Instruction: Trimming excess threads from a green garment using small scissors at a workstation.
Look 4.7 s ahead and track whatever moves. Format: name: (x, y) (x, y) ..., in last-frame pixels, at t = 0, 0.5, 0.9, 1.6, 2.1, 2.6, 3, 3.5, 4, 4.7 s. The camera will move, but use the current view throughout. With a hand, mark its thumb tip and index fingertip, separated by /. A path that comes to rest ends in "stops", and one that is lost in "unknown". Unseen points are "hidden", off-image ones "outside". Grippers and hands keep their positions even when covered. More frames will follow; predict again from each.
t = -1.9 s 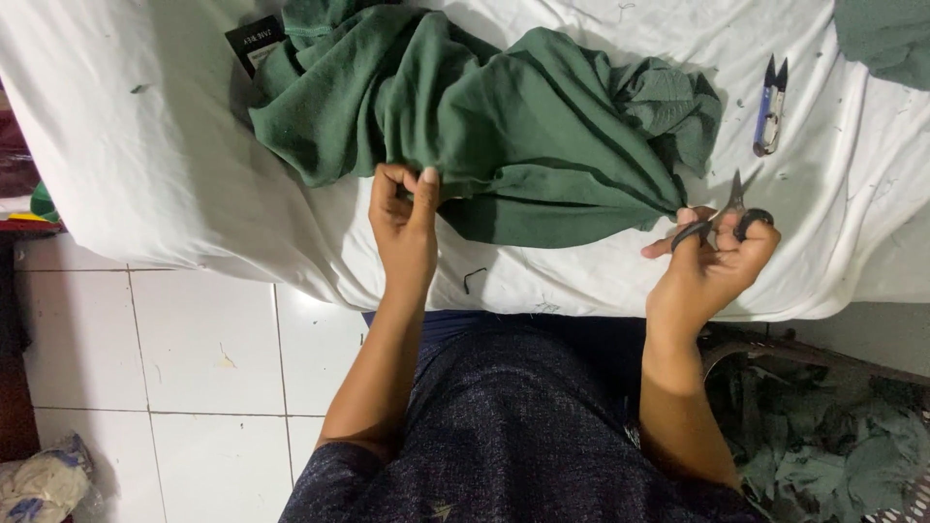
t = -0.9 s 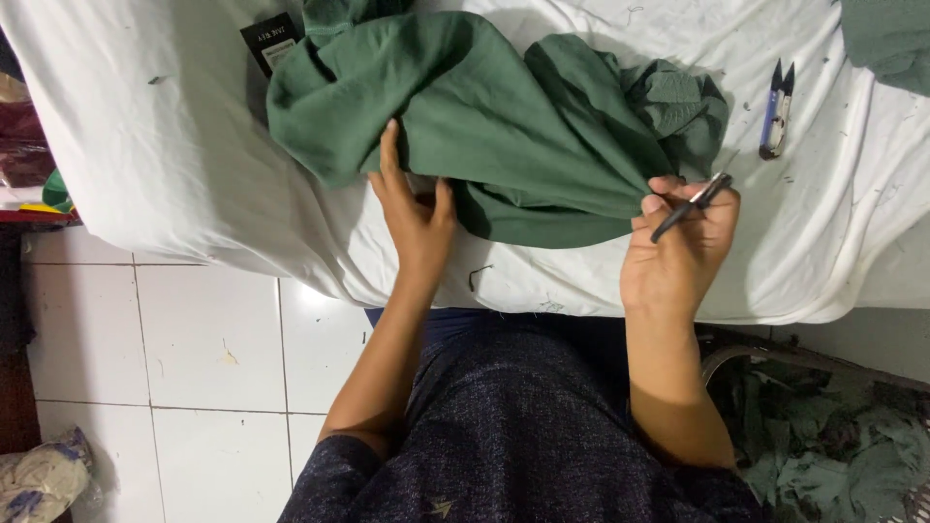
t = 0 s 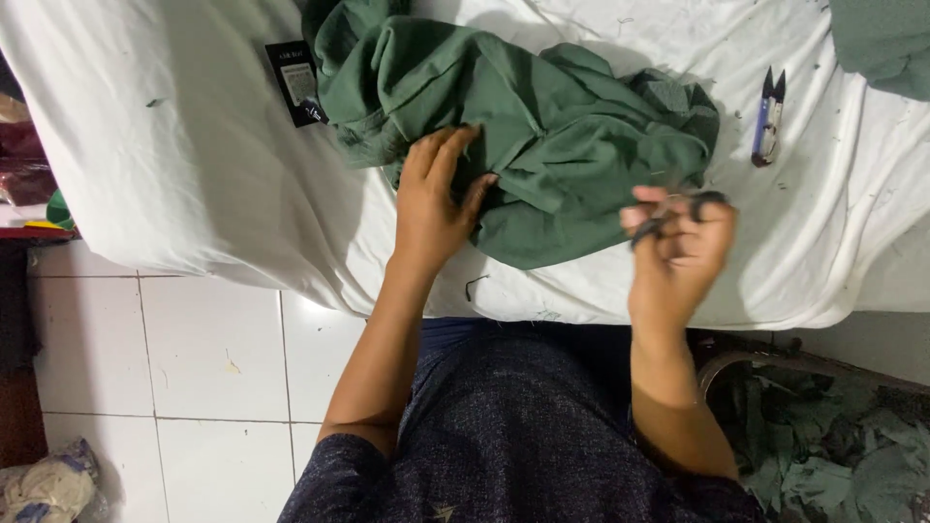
green garment with black tag: (509, 128) (494, 131) (497, 135) (502, 140) (502, 143) (506, 141) (506, 141) (507, 143) (505, 149) (511, 131)
small black-handled scissors: (677, 212) (614, 197) (571, 210) (588, 215) (590, 214) (600, 207) (631, 203) (709, 163) (607, 227) (634, 194)
left hand: (495, 174)/(472, 129) (407, 166)/(420, 169) (473, 228)/(450, 204) (500, 224)/(516, 199) (530, 236)/(527, 218) (498, 251)/(504, 265) (470, 194)/(447, 162) (428, 168)/(416, 158) (467, 238)/(459, 228) (432, 202)/(420, 130)
right hand: (631, 201)/(680, 202) (579, 209)/(620, 195) (531, 217)/(586, 196) (552, 220)/(600, 203) (553, 219)/(600, 210) (559, 218)/(603, 203) (587, 212)/(627, 198) (656, 169)/(695, 170) (582, 236)/(615, 229) (601, 186)/(648, 179)

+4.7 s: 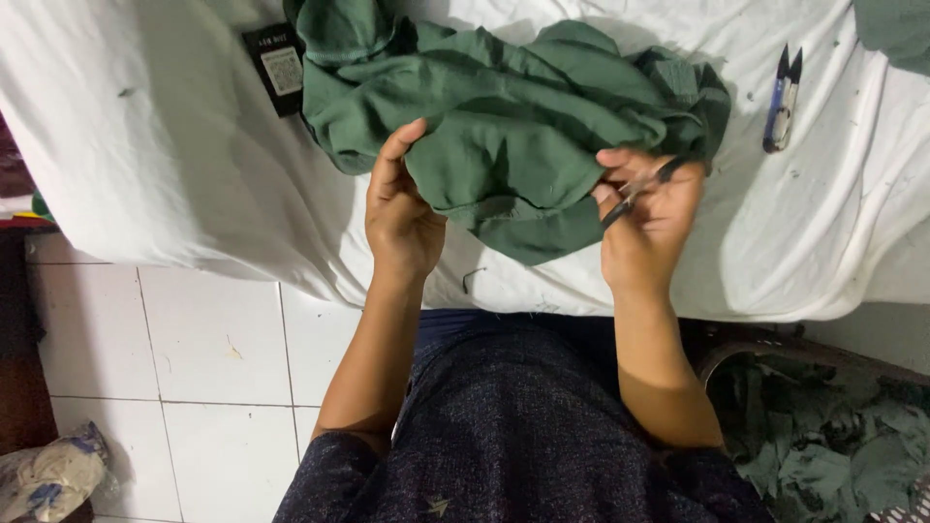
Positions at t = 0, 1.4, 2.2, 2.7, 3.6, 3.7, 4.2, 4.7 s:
small black-handled scissors: (636, 189) (605, 183) (612, 219) (591, 227) (636, 213) (654, 206) (721, 188) (595, 234)
left hand: (428, 197)/(415, 123) (434, 173)/(436, 213) (551, 243)/(546, 209) (551, 231)/(547, 232) (520, 204)/(522, 206) (505, 243)/(506, 245) (493, 244)/(513, 237) (484, 212)/(496, 213)
right hand: (602, 181)/(651, 173) (568, 187)/(617, 170) (575, 219)/(621, 205) (571, 226)/(606, 219) (603, 219)/(643, 211) (615, 217)/(655, 208) (660, 200)/(694, 193) (542, 237)/(599, 213)

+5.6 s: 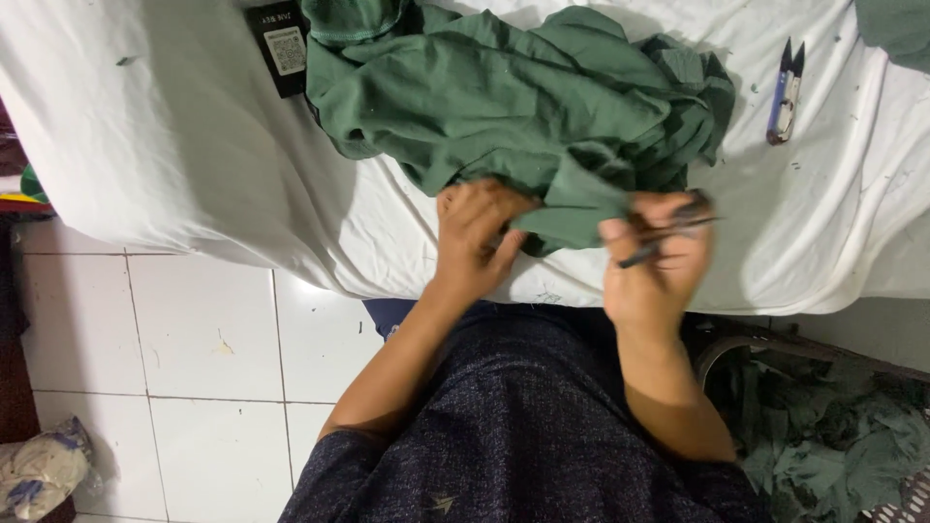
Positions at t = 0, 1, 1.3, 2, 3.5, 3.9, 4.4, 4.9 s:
green garment with black tag: (516, 109) (522, 80) (528, 95) (527, 108) (549, 126) (546, 123) stops
small black-handled scissors: (668, 232) (666, 112) (666, 189) (545, 235) (715, 177) (707, 182) (621, 238) (605, 231)
left hand: (531, 225)/(537, 203) (381, 128)/(395, 121) (452, 192)/(466, 178) (476, 241)/(501, 214) (469, 174)/(456, 164) (534, 250)/(507, 215) (524, 215)/(530, 195) (529, 220)/(511, 201)
right hand: (609, 221)/(663, 213) (664, 115)/(688, 114) (631, 167)/(702, 149) (514, 240)/(551, 198) (666, 166)/(704, 174) (656, 167)/(693, 156) (567, 259)/(626, 172) (564, 248)/(606, 172)

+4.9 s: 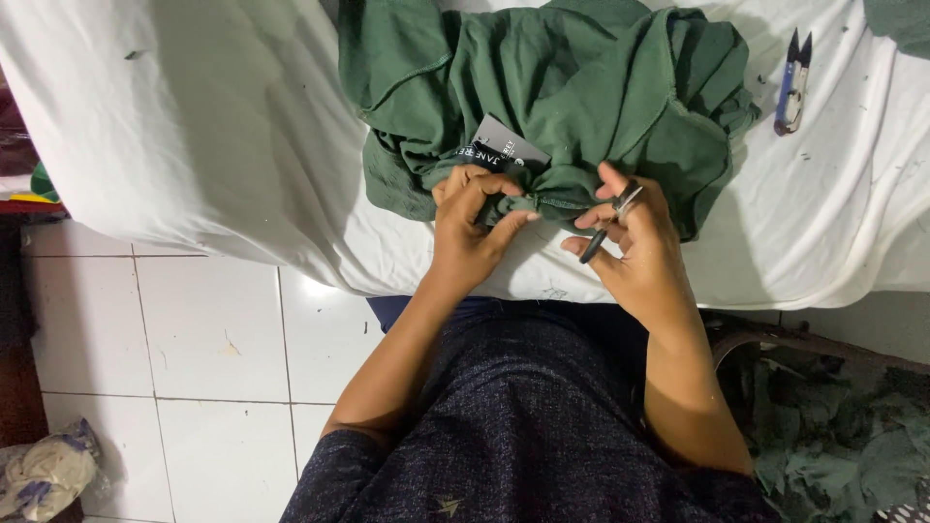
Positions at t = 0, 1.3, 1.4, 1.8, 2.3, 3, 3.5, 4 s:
small black-handled scissors: (610, 222) (561, 223) (561, 222) (578, 225) (563, 221) (602, 208) (581, 186) (598, 183)
left hand: (534, 212)/(515, 193) (528, 194)/(522, 188) (527, 195)/(520, 189) (528, 193)/(521, 188) (533, 198)/(522, 188) (548, 211)/(539, 206) (454, 181)/(454, 155) (480, 180)/(476, 165)
right hand: (569, 241)/(611, 163) (559, 249)/(597, 238) (560, 250)/(597, 239) (575, 249)/(608, 240) (559, 246)/(595, 235) (578, 226)/(606, 220) (569, 210)/(595, 193) (579, 203)/(611, 191)

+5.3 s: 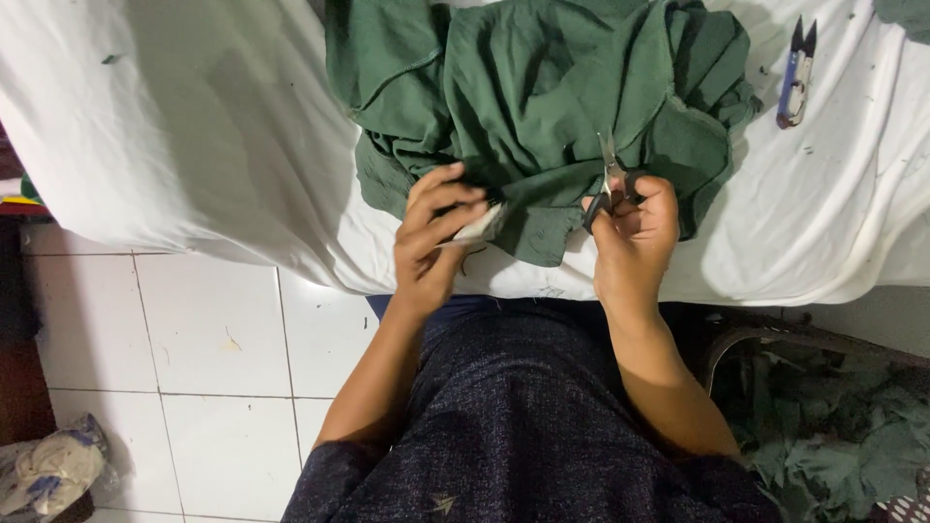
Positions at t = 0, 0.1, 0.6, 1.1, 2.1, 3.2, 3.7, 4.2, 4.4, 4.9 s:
green garment with black tag: (541, 113) (542, 114) (542, 116) (541, 116) (537, 108) (526, 78) (524, 62) (523, 69) (527, 70) (530, 90)
small black-handled scissors: (609, 182) (613, 178) (618, 182) (507, 233) (625, 178) (593, 105) (648, 123) (565, 170) (579, 161) (622, 228)
left hand: (474, 227)/(485, 207) (445, 243)/(480, 243) (440, 211)/(439, 179) (457, 222)/(466, 188) (408, 208)/(391, 177) (354, 125)/(371, 98) (377, 152)/(387, 134) (409, 200)/(418, 180) (432, 211)/(433, 166) (462, 213)/(445, 179)
right hand: (586, 198)/(623, 188) (588, 199)/(625, 187) (590, 198)/(630, 186) (517, 244)/(533, 224) (595, 214)/(575, 183) (585, 118)/(629, 93) (616, 100)/(674, 93) (522, 164)/(571, 152) (527, 165)/(573, 153) (582, 219)/(635, 204)

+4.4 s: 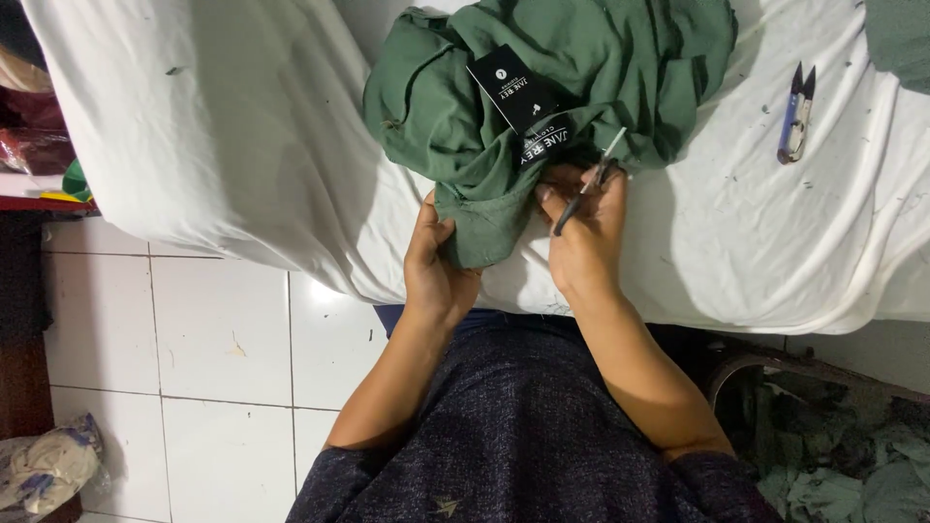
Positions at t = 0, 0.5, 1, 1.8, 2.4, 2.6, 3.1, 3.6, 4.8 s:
green garment with black tag: (545, 99) (546, 117) (540, 122) (542, 118) stops
small black-handled scissors: (590, 183) (629, 248) (624, 245) (519, 208) (553, 209) (543, 236) stops
left hand: (451, 223)/(454, 181) (477, 228)/(462, 195) (478, 234)/(446, 191) (483, 228)/(435, 188) (489, 216)/(475, 199) (488, 215)/(472, 204) (495, 219)/(478, 208) (494, 219)/(477, 207) (496, 223)/(487, 199)
right hand: (541, 185)/(585, 176) (591, 238)/(641, 226) (563, 266)/(647, 188) (505, 223)/(537, 195) (527, 229)/(569, 216) (545, 254)/(572, 239) (556, 250)/(579, 236) (557, 242)/(582, 233) (557, 233)/(578, 235)

